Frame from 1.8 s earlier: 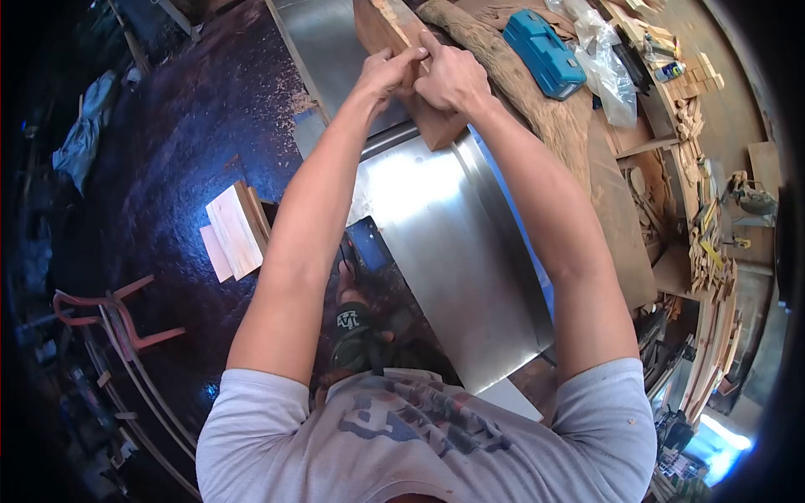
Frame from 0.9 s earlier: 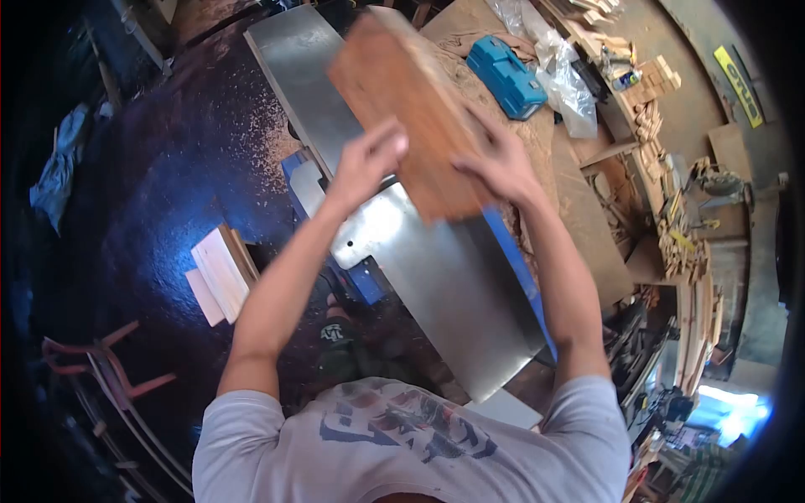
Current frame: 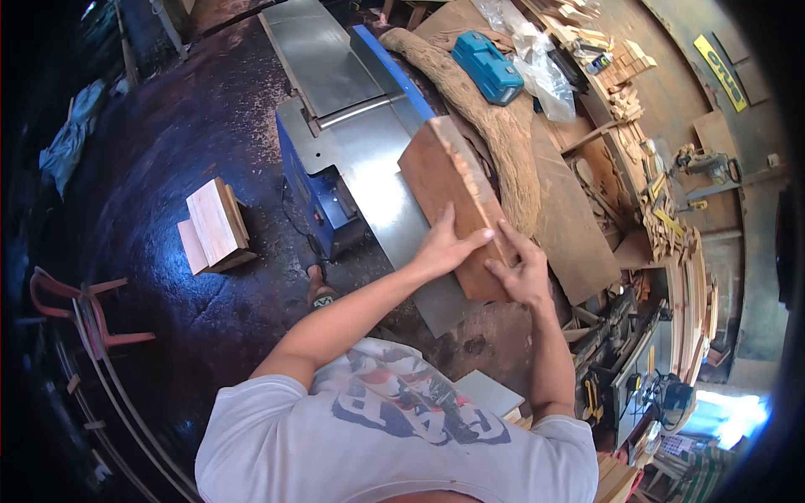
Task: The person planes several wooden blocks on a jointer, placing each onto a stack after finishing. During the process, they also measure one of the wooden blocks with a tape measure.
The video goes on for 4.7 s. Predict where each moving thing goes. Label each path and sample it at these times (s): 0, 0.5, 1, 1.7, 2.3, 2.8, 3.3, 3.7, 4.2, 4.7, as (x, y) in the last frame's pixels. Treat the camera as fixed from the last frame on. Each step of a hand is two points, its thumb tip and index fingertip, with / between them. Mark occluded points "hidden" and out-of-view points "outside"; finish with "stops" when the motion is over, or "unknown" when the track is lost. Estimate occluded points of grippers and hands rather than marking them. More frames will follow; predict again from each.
long reddish wooden block with a rough edge: (458, 207) (446, 173) (421, 132) (407, 113) (398, 97) (385, 79) (373, 69) (368, 60) (362, 52) (347, 31)
left hand: (485, 230)/(448, 204) (482, 197)/(435, 173) (449, 146)/(406, 131) (435, 125)/(398, 114) (414, 92)/(399, 83) (391, 65)/(382, 62) (378, 48)/(367, 47) (370, 39)/(362, 40) (360, 30)/(355, 32) (329, 23)/(320, 24)
right hand: (492, 265)/(502, 220) (475, 219)/(478, 181) (446, 166)/(447, 129) (434, 143)/(434, 112) (416, 111)/(413, 86) (396, 84)/(393, 61) (384, 65)/(378, 48) (375, 56)/(371, 42) (364, 43)/(368, 37) (360, 38)/(371, 16)

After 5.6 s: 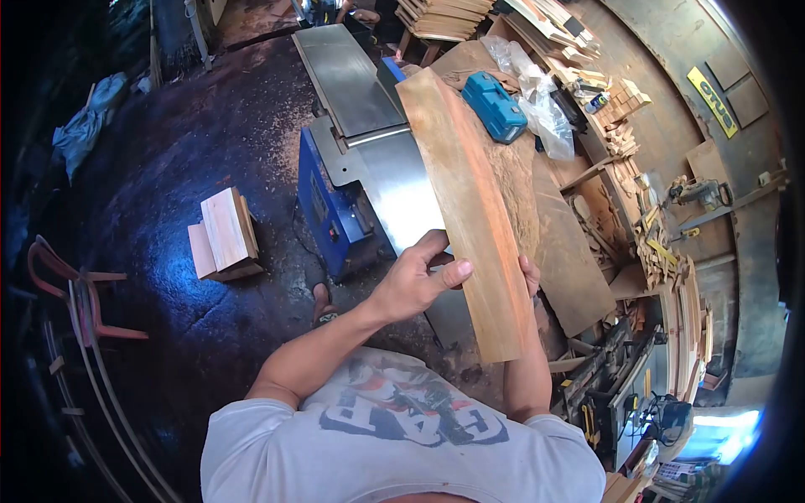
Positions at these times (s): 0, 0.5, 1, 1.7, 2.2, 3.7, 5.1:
long reddish wooden block with a rough edge: (472, 207) (479, 211) (469, 198) (442, 159) (437, 156) (427, 142) (407, 107)
left hand: (470, 265)/(467, 239) (426, 250)/(414, 231) (493, 203)/(455, 194) (466, 159)/(427, 152) (464, 156)/(424, 146) (454, 142)/(416, 133) (420, 95)/(402, 95)
right hand: (522, 256)/(488, 234) (511, 253)/(524, 211) (491, 241)/(496, 207) (466, 194)/(468, 160) (462, 189)/(465, 156) (454, 173)/(455, 139) (425, 121)/(425, 97)

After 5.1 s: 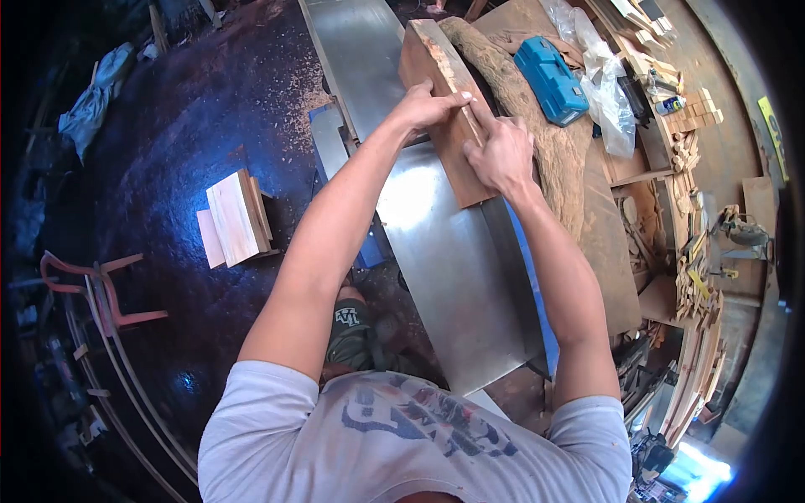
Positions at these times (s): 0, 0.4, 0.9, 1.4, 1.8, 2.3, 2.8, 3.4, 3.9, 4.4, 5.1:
long reddish wooden block with a rough edge: (447, 111) (439, 94) (432, 77) (422, 65) (417, 57) (406, 36) (227, 183) (242, 299) (225, 224) stops
left hand: (468, 96)/(440, 84) (456, 72)/(430, 68) (445, 52)/(418, 52) (435, 35)/(412, 39) (428, 25)/(406, 31) (402, 16)/(380, 11) (134, 287)/(169, 237) (220, 337)/(221, 320) (217, 244)/(208, 242) (218, 283)/(215, 279) (318, 398)/(324, 371)
right hand: (472, 142)/(475, 102) (461, 117)/(462, 82) (450, 92)/(450, 59) (434, 73)/(437, 42) (426, 61)/(430, 31) (417, 43)/(435, 15) (294, 229)/(278, 204) (259, 339)/(264, 303) (234, 245)/(245, 225) (340, 395)/(346, 388) outside

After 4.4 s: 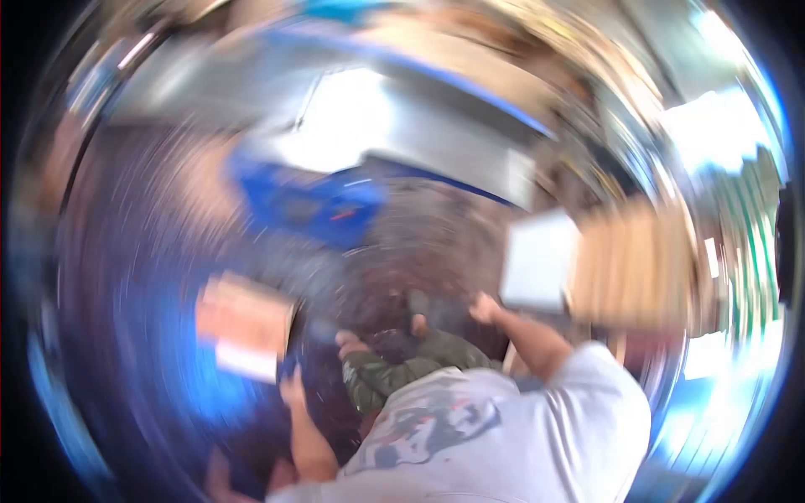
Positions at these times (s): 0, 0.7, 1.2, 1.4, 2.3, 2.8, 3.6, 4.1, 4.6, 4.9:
wide orange wooden block with a knot: hidden (616, 374) (613, 379) (606, 377) (486, 173) (477, 132) (463, 116) (470, 147) (524, 133) (487, 148)
left hand: (296, 367)/(289, 371) (463, 317)/(442, 298) (463, 313)/(449, 307) (513, 308)/(496, 290) (501, 201)/(470, 191) (524, 178)/(502, 160) (459, 113)/(435, 103) (436, 138)/(403, 154) (431, 136)/(436, 140) (460, 165)/(441, 164)
right hand: (466, 308)/(461, 301) (618, 364)/(603, 364) (615, 382)/(609, 377) (610, 377)/(600, 380) (515, 171)/(507, 164) (498, 160)/(490, 145) (489, 132)/(491, 110) (508, 156)/(494, 144) (549, 156)/(558, 124) (523, 161)/(514, 150)

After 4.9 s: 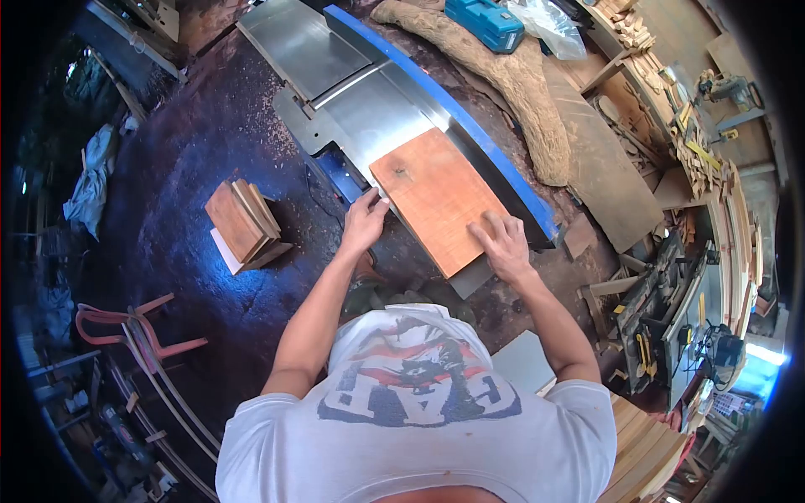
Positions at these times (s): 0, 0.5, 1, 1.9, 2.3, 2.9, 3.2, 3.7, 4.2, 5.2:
wide orange wooden block with a knot: (440, 201) (425, 165) (391, 134) (402, 161) (400, 188) (432, 169) (433, 165) (427, 177) (396, 136) (372, 106)
left hand: (388, 200)/(382, 190) (443, 169)/(427, 145) (415, 126)/(393, 109) (403, 161)/(381, 137) (383, 220)/(376, 208) (449, 247)/(441, 209) (406, 229)/(395, 205) (436, 162)/(419, 139) (404, 112)/(381, 94) (380, 87)/(358, 70)
right hand: (487, 243)/(476, 222) (441, 209)/(441, 190) (407, 170)/(406, 146) (413, 252)/(423, 196) (414, 256)/(413, 216) (479, 219)/(484, 195) (462, 232)/(479, 190) (437, 233)/(438, 193) (400, 173)/(398, 143) (371, 137)/(372, 115)

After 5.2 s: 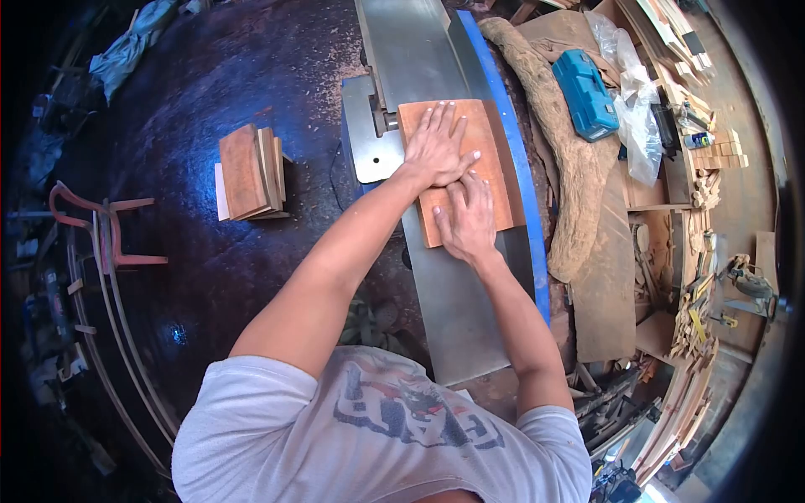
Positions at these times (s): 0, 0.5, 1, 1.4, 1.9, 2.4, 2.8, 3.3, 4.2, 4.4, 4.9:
wide orange wooden block with a knot: (455, 170) (453, 157) (444, 121) (435, 89) (424, 63) (395, 27) (335, 24) (265, 199) (482, 291) (479, 266) (462, 203)
left hand: (475, 151)/(461, 114) (471, 137)/(457, 102) (460, 100)/(447, 70) (449, 70)/(438, 46) (440, 44)/(429, 27) (392, 14)/(357, 5) (331, 17)/(319, 40) (299, 207)/(350, 227) (478, 293)/(472, 255) (487, 261)/(482, 221) (485, 191)/(476, 148)
right hand: (437, 209)/(451, 184) (439, 190)/(448, 169) (433, 144)/(439, 131) (424, 108)/(429, 94) (414, 79)/(419, 66) (395, 41)/(396, 31) (346, 14)/(342, 10) (451, 336)/(447, 324) (456, 337)/(465, 321) (453, 315)/(465, 295) (451, 238)/(461, 228)

